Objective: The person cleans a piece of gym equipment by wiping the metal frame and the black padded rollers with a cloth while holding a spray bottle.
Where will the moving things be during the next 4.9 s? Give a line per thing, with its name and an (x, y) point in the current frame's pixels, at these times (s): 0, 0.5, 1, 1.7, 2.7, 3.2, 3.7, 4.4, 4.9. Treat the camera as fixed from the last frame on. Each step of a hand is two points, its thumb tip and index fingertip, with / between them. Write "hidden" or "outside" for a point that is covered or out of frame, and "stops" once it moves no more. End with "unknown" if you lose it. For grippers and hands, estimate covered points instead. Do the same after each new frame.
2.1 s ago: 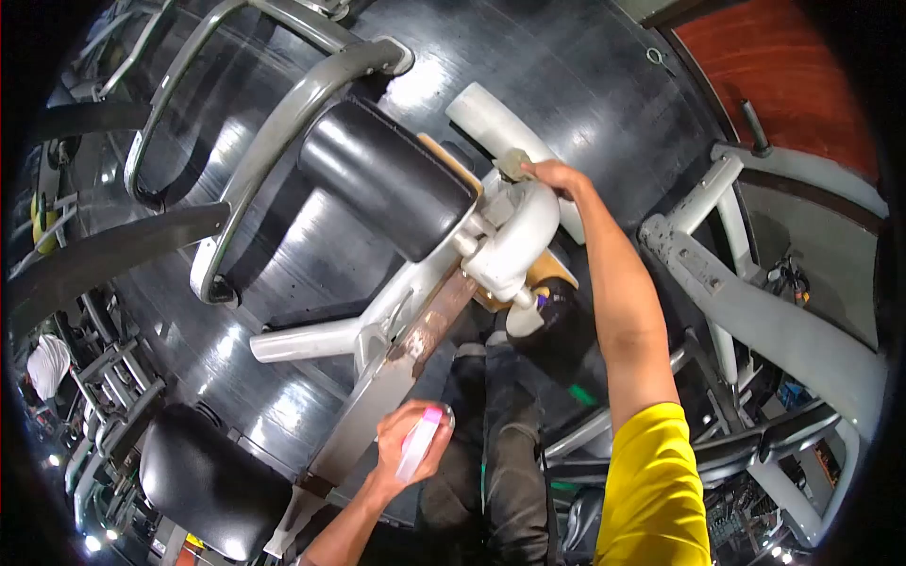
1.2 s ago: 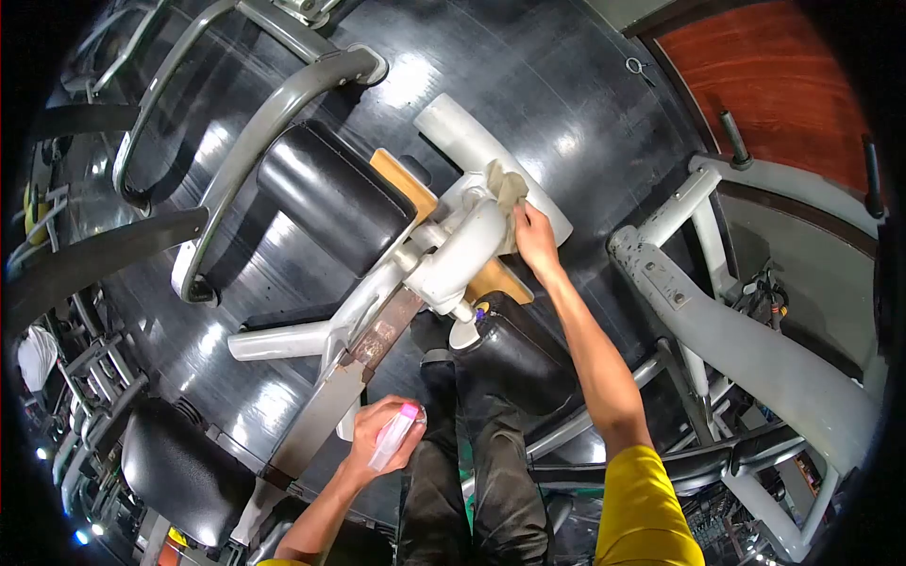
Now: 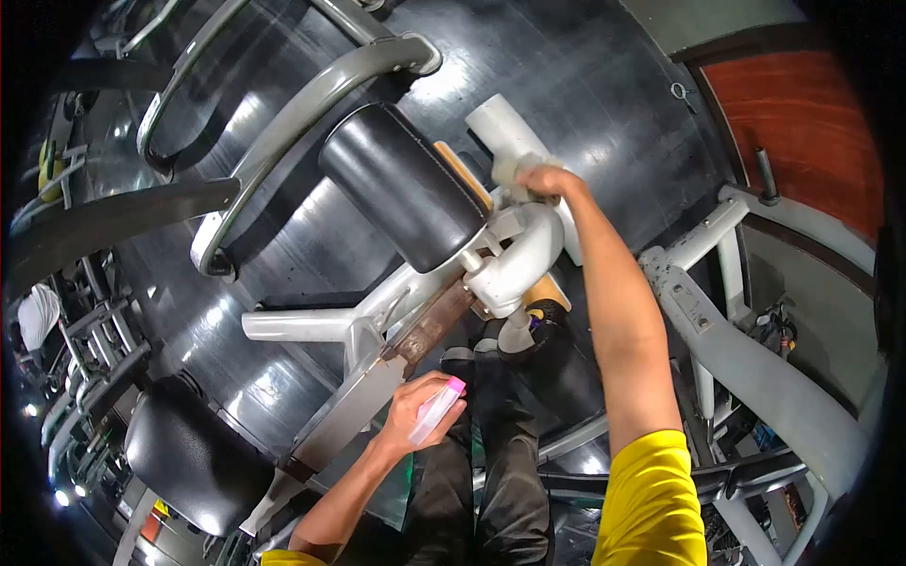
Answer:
beige cleaning cloth: (515, 173) (511, 222) (500, 289) (475, 298) (520, 247) (534, 203) (391, 210) (330, 129) (481, 270)
clear spray bottle with pink nozzle: (435, 410) (431, 408) (401, 392) (362, 393) (309, 377) (287, 343) (299, 329) (317, 337) (330, 344)
left hand: (461, 401)/(459, 394) (461, 399)/(457, 391) (433, 382)/(429, 374) (395, 386)/(392, 372) (338, 355)/(337, 355) (315, 327)/(315, 318) (320, 311)/(318, 308) (342, 326)/(338, 323) (353, 336)/(349, 331)
right hand: (513, 183)/(520, 183) (516, 231)/(522, 223) (493, 345)/(476, 316) (491, 333)/(466, 309) (536, 280)/(549, 259) (548, 224)/(557, 191) (427, 244)/(388, 227) (334, 153)/(325, 132) (511, 290)/(505, 258)

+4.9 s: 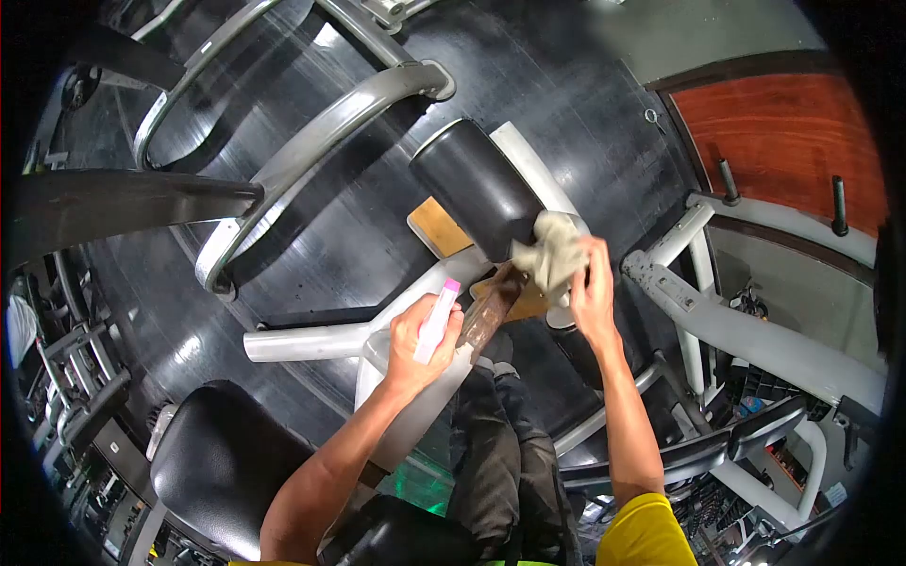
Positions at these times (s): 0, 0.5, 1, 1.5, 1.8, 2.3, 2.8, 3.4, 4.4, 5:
beige cleaning cloth: (553, 255) (448, 151) (556, 255) (458, 156) (478, 178) (549, 165) (536, 228) (466, 130) (508, 207) (454, 158)
clear spray bottle with pink nozzle: (433, 324) (430, 320) (431, 322) (431, 322) (425, 317) (428, 321) (418, 313) stops
left hand: (458, 313)/(453, 310) (452, 308)/(450, 304) (457, 310)/(453, 307) (455, 306)/(450, 304) (450, 303)/(444, 299) (453, 305)/(449, 302) (442, 298)/(437, 294) stops
right hand: (576, 269)/(573, 244) (478, 172)/(466, 153) (581, 245)/(573, 224) (455, 182)/(480, 127) (500, 213)/(478, 180) (555, 198)/(563, 163) (558, 258)/(547, 220) (486, 148)/(482, 120) (518, 244)/(518, 209) (485, 204)/(457, 160)

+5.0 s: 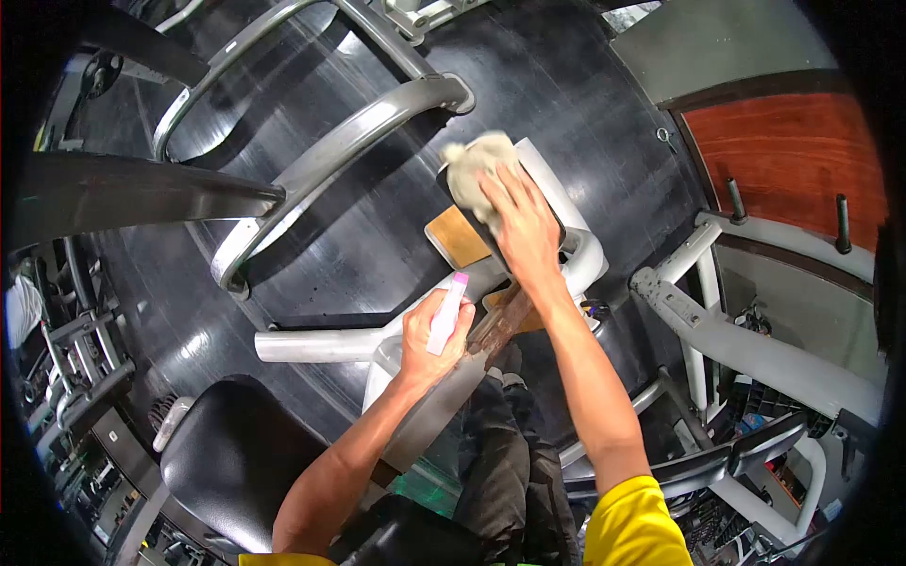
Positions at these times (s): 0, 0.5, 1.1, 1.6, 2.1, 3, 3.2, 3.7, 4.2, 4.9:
beige cleaning cloth: (480, 173) (534, 150) (532, 239) (484, 152) (535, 257) (544, 241) (586, 241) (534, 225) (632, 213) (536, 303)
right hand: (507, 217)/(483, 175) (564, 185)/(558, 145) (562, 280)/(537, 250) (494, 177)/(500, 143) (567, 289)/(534, 257) (571, 275)/(549, 235) (597, 240)/(600, 219) (542, 264)/(545, 225) (636, 222)/(641, 210) (572, 318)/(535, 299)

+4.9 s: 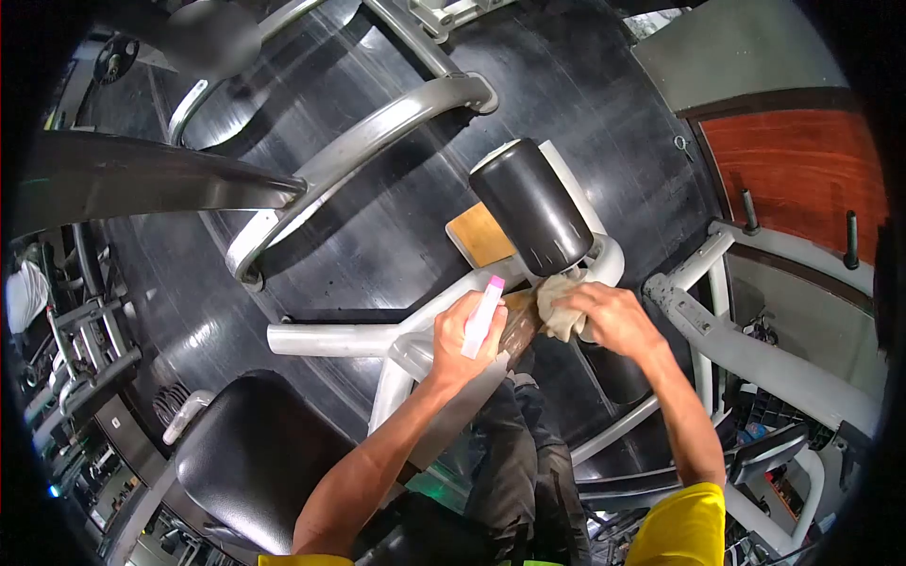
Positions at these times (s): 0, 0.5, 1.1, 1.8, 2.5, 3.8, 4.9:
beige cleaning cloth: (562, 306) (478, 187) (487, 142) (549, 156) (599, 257) (570, 242) (666, 223)
right hand: (595, 322)/(561, 302) (494, 224)/(475, 208) (527, 178)/(489, 145) (574, 196)/(560, 149) (620, 280)/(616, 244) (599, 275)/(580, 247) (666, 243)/(678, 225)

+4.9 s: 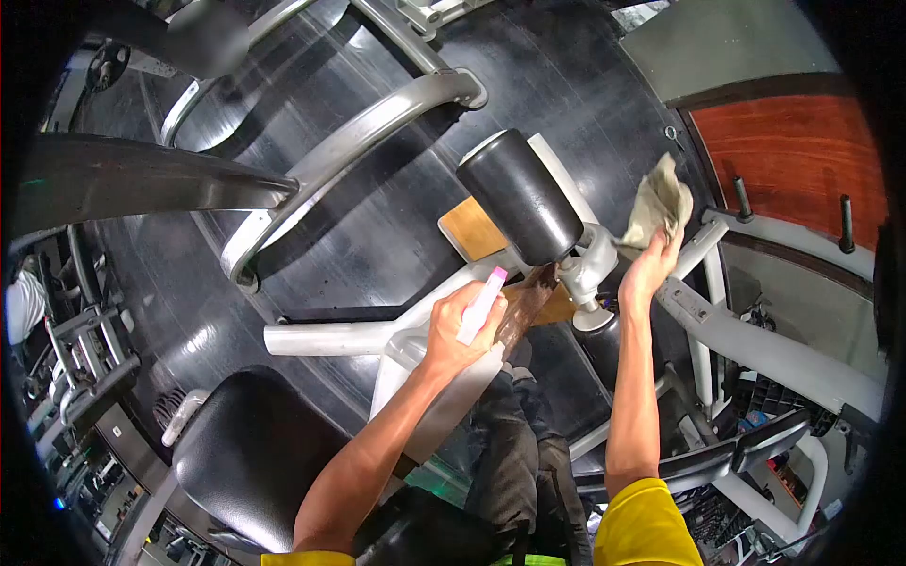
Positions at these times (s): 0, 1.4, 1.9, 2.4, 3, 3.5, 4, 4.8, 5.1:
beige cleaning cloth: (657, 208) (523, 263) (510, 136) (520, 192) (540, 137) (553, 271) (488, 141) (572, 189) (542, 223)
right hand: (658, 228)/(669, 210) (533, 297)/(523, 280) (561, 169)/(535, 130) (555, 232)/(524, 196) (571, 188)/(555, 142) (577, 303)/(562, 274) (504, 174)/(485, 136) (580, 210)/(583, 195) (550, 267)/(543, 233)

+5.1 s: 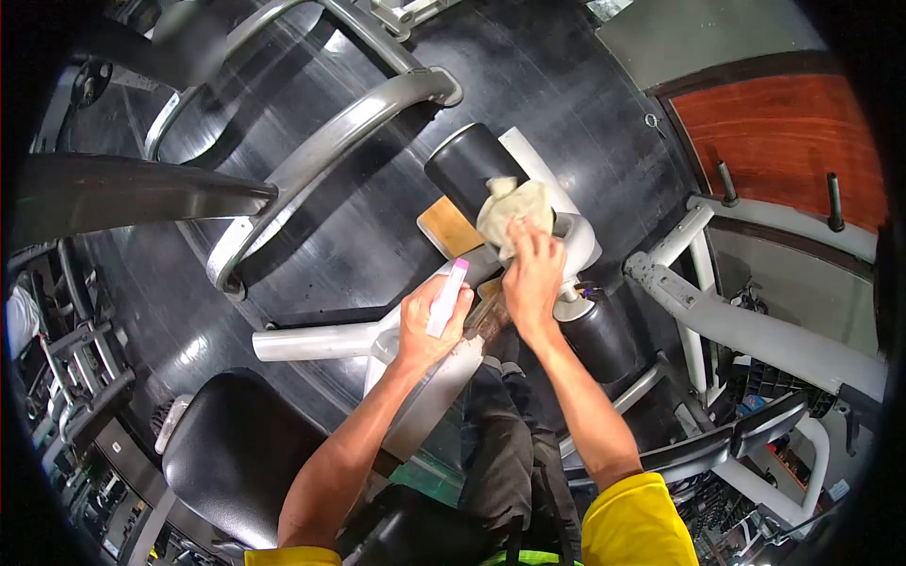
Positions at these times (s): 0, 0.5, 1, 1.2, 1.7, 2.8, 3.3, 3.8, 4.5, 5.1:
beige cleaning cloth: (512, 214) (441, 137) (512, 249) (524, 252) (450, 144) (496, 196) (492, 114) (528, 225) (491, 173) (457, 140)
right hand: (524, 257)/(514, 224) (467, 188)/(442, 148) (532, 284)/(512, 262) (553, 272)/(525, 242) (471, 182)/(445, 142) (531, 242)/(501, 204) (515, 168)/(505, 125) (558, 271)/(539, 230) (528, 219)/(504, 178) (487, 169)/(467, 129)

